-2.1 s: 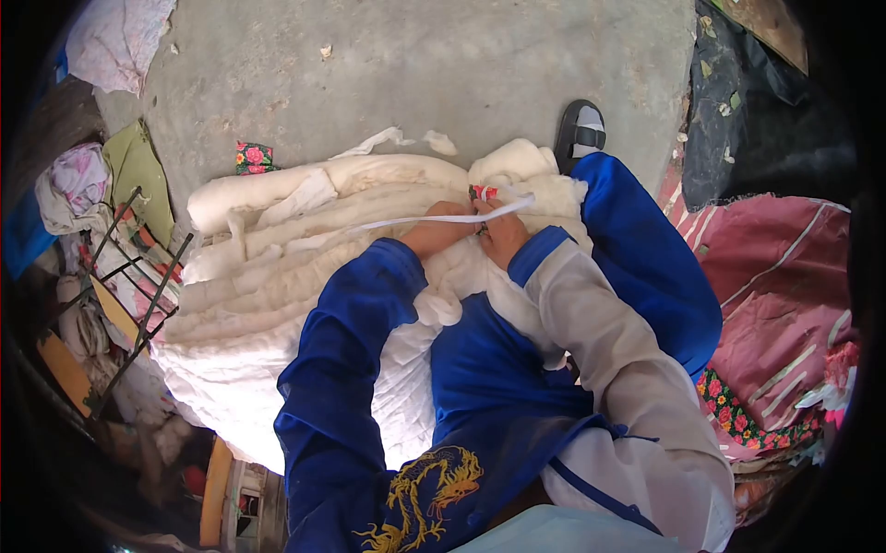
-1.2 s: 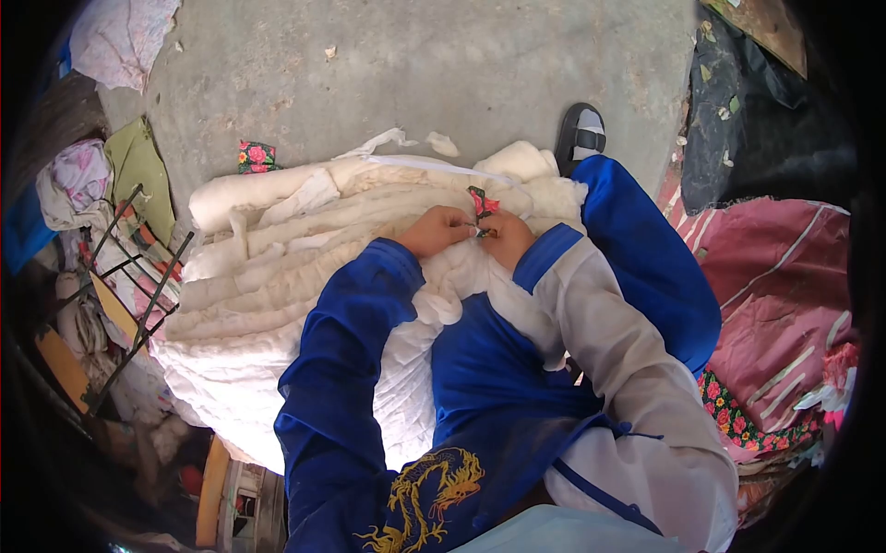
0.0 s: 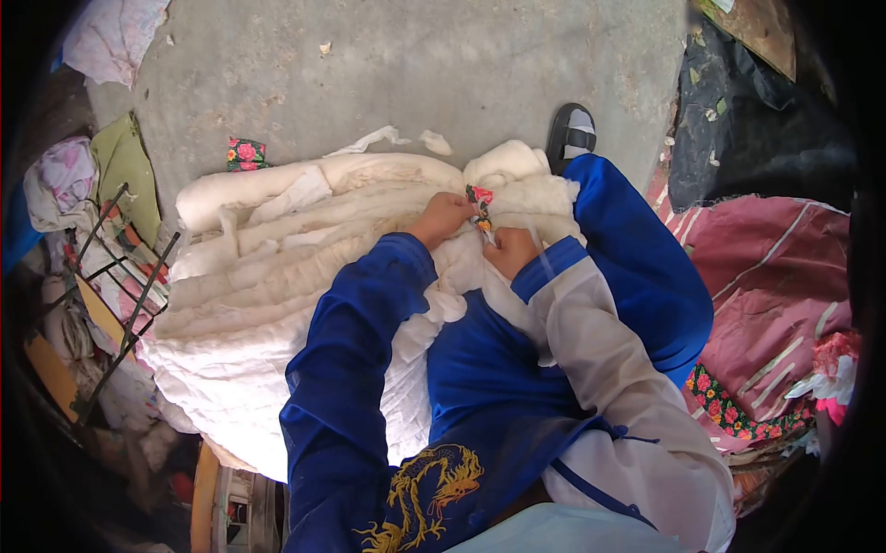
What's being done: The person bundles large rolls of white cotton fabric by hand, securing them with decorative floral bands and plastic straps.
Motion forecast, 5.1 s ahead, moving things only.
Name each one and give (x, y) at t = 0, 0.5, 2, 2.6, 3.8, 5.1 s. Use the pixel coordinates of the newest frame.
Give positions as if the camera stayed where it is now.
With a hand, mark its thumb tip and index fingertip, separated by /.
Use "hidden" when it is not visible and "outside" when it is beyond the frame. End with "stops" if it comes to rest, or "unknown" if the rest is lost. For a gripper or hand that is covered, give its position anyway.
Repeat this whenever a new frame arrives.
white plastic strap: (487, 235) (533, 208) hidden hidden hidden hidden
floral fabric band: (480, 202) (478, 200) (496, 221) (496, 221) hidden hidden
left hand: (476, 207)/(471, 217) (474, 215)/(472, 213) (544, 466)/(531, 456) (659, 474)/(651, 467) unknown
right hand: (491, 249)/(500, 251) (493, 238)/(495, 238) (749, 268)/(746, 262) (838, 266)/(833, 261) unknown

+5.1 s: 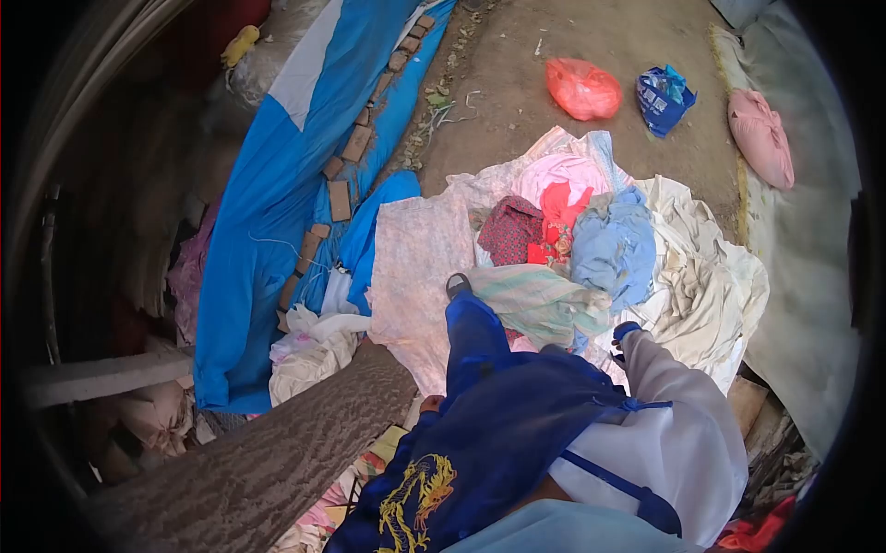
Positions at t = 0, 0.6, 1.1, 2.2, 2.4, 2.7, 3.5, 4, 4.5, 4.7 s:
white plastic strap: (454, 116) (454, 116) (454, 116) (454, 116) (438, 121) (415, 110) (376, 95) (366, 106) (310, 64) (322, 65)
knotted white plastic strap: (435, 119) (435, 119) (435, 119) (435, 119) (435, 119) (411, 95) (338, 115) (276, 130) (306, 76) (350, 79)
left hand: (442, 396)/(441, 396) (391, 322)/(393, 328) (384, 180)/(387, 189) (403, 221)/(409, 228) (409, 233)/(416, 239) (404, 175)/(405, 184) (299, 110)/(303, 106) (262, 118)/(265, 113) (314, 48)/(320, 48) (329, 47)/(330, 49)
right hand: (613, 332)/(610, 335) (543, 230)/(547, 231) (506, 142)/(510, 145) (463, 121)/(465, 121) (458, 120)/(459, 119) (438, 118)/(435, 115) (464, 53)/(468, 53) (487, 42)/(489, 41) (305, 35)/(290, 32) (306, 40)/(299, 43)

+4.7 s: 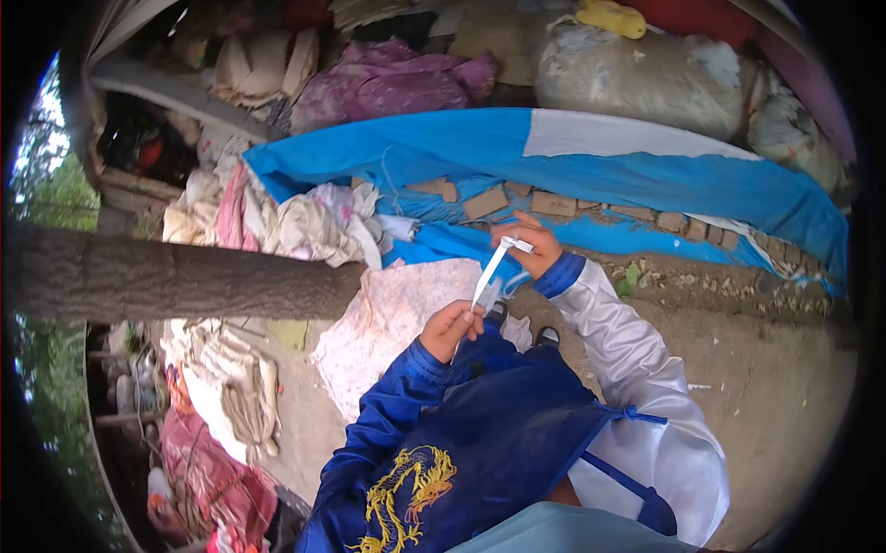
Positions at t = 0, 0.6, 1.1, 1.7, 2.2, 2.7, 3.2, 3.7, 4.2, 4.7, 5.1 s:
white plastic strap: (489, 271) (428, 323) (385, 324) (374, 341) (395, 356) (405, 343) (409, 352) (419, 356) (427, 353) (399, 347) (411, 331)
knotted white plastic strap: (515, 281) hidden hidden hidden hidden hidden hidden hidden (530, 318) (491, 303) (431, 304)
left hand: (470, 316)/(479, 308) (412, 335)/(407, 320) (349, 353)/(369, 324) (337, 377)/(329, 363) (370, 379)/(368, 366) (380, 363)/(379, 351) (392, 368)/(391, 357) (397, 372)/(397, 363) (407, 369)/(408, 362) (389, 358)/(385, 342) (384, 346)/(394, 335)
right hand: (508, 250)/(501, 237) (431, 330)/(426, 327) (375, 353)/(379, 354) (357, 369)/(369, 366) (370, 380)/(376, 378) (395, 356)/(403, 354) (395, 367)/(400, 366) (403, 370)/(408, 366) (416, 363)/(422, 359) (388, 359)/(375, 346) (399, 319)/(402, 324)

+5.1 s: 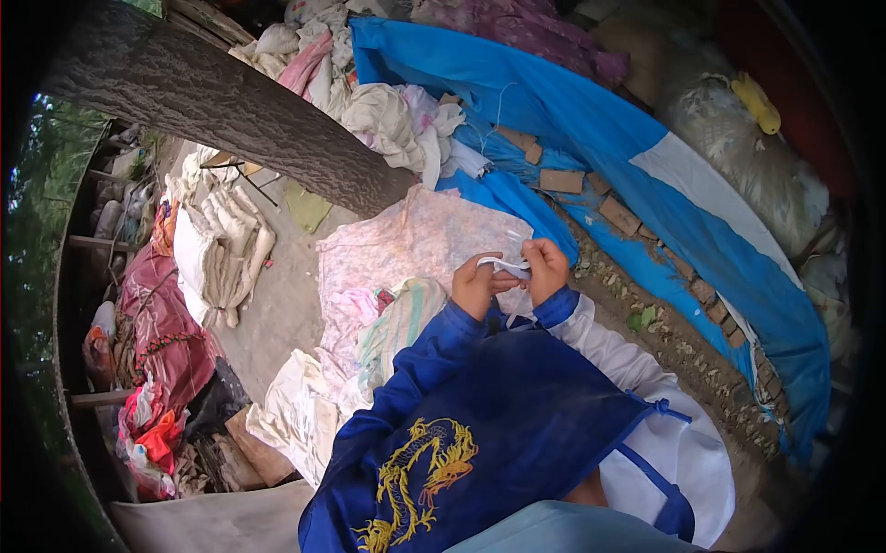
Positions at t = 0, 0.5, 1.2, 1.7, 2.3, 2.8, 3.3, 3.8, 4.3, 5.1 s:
white plastic strap: (498, 263) (489, 277) (502, 253) (392, 233) (343, 272) (354, 282) (328, 291) (210, 275) (175, 282) (155, 300)
knotted white plastic strap: (518, 246) (528, 277) (605, 249) (744, 310) hidden hidden hidden hidden hidden hidden
left hand: (488, 266)/(502, 259) (468, 291)/(467, 293) (478, 236)/(490, 245) (381, 230)/(391, 231) (341, 266)/(350, 262) (320, 300)/(334, 293) (337, 440)/(338, 431) (199, 288)/(198, 301) (170, 290)/(175, 289) (154, 295)/(155, 294)
right hand: (526, 245)/(521, 251) (546, 265)/(548, 266) (623, 211)/(621, 214) (770, 307)/(769, 300) (650, 327)/(652, 332) (382, 218)/(373, 229) (300, 255)/(304, 265) (210, 276)/(211, 276) (178, 273)/(179, 277) (154, 295)/(155, 297)

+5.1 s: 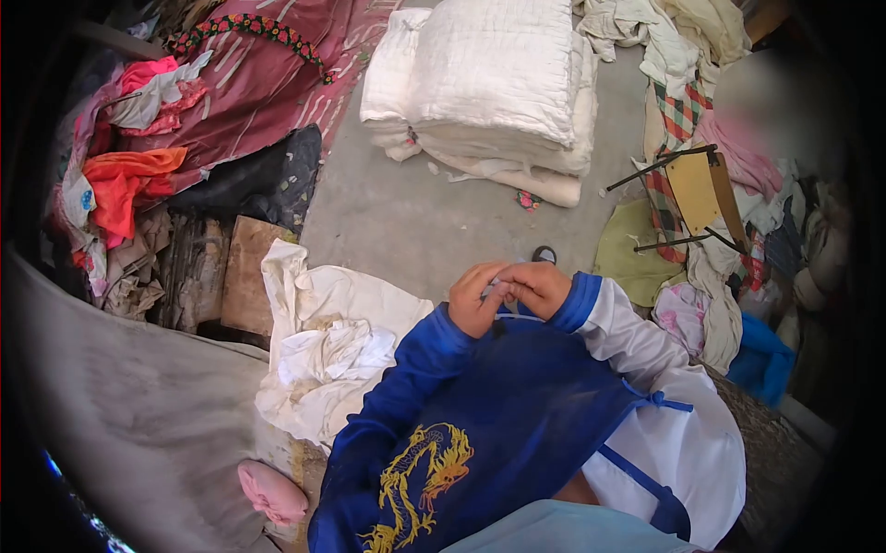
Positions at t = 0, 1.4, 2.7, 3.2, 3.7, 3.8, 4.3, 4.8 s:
white plastic strap: (491, 290) (570, 231) (594, 238) (543, 162) (491, 91) (506, 90) (574, 82) (568, 106)
floral fabric band: (527, 199) hidden (519, 182) (513, 142) (522, 77) (533, 74) (597, 104) (585, 120)
left hand: (510, 285)/(505, 264) (510, 205)/(508, 206) (515, 203)/(512, 203) (495, 170)/(494, 173) (510, 71)/(508, 73) (530, 61)/(528, 62) (566, 69)/(557, 60) (567, 109)/(565, 118)
right hand: (510, 286)/(499, 281) (534, 244)/(534, 244) (559, 238)/(558, 241) (548, 169)/(547, 171) (508, 108)/(502, 97) (527, 111)/(518, 95) (587, 85)/(571, 94) (569, 95)/(565, 118)

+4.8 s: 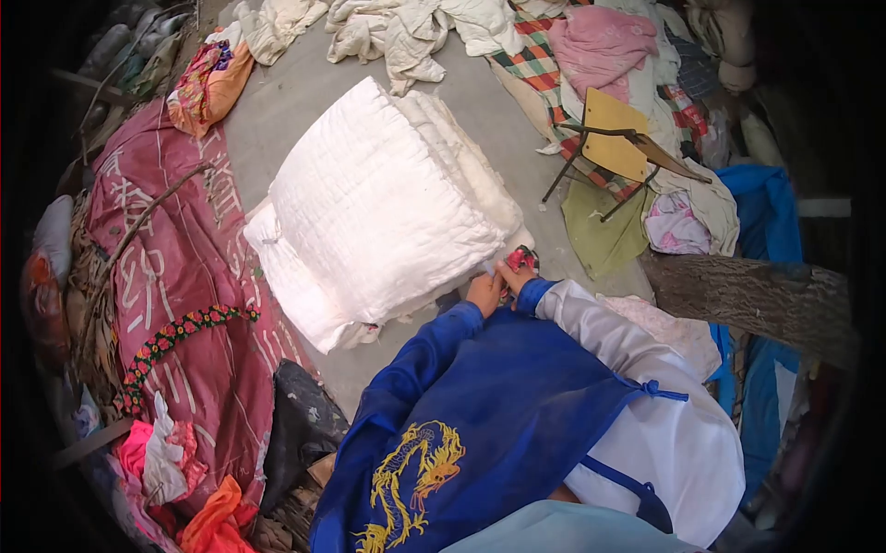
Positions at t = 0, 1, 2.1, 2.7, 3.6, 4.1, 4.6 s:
white plastic strap: (500, 270) (474, 248) (467, 261) (461, 259) (461, 255) (473, 272) (469, 264)
floral fabric band: (521, 260) (507, 246) (483, 295) (477, 275) (465, 282) stops
left hand: (501, 272)/(502, 273) (495, 259)/(498, 272) (472, 283)/(480, 284) (467, 266)/(471, 270) (466, 272)/(468, 272) (469, 289)/(480, 286) (460, 273)/(469, 280)
right hand: (495, 263)/(504, 277) (505, 253)/(505, 266) (498, 289)/(500, 285) (478, 284)/(482, 295) (466, 276)/(461, 271) (471, 288)/(484, 274) (472, 289)/(480, 290)

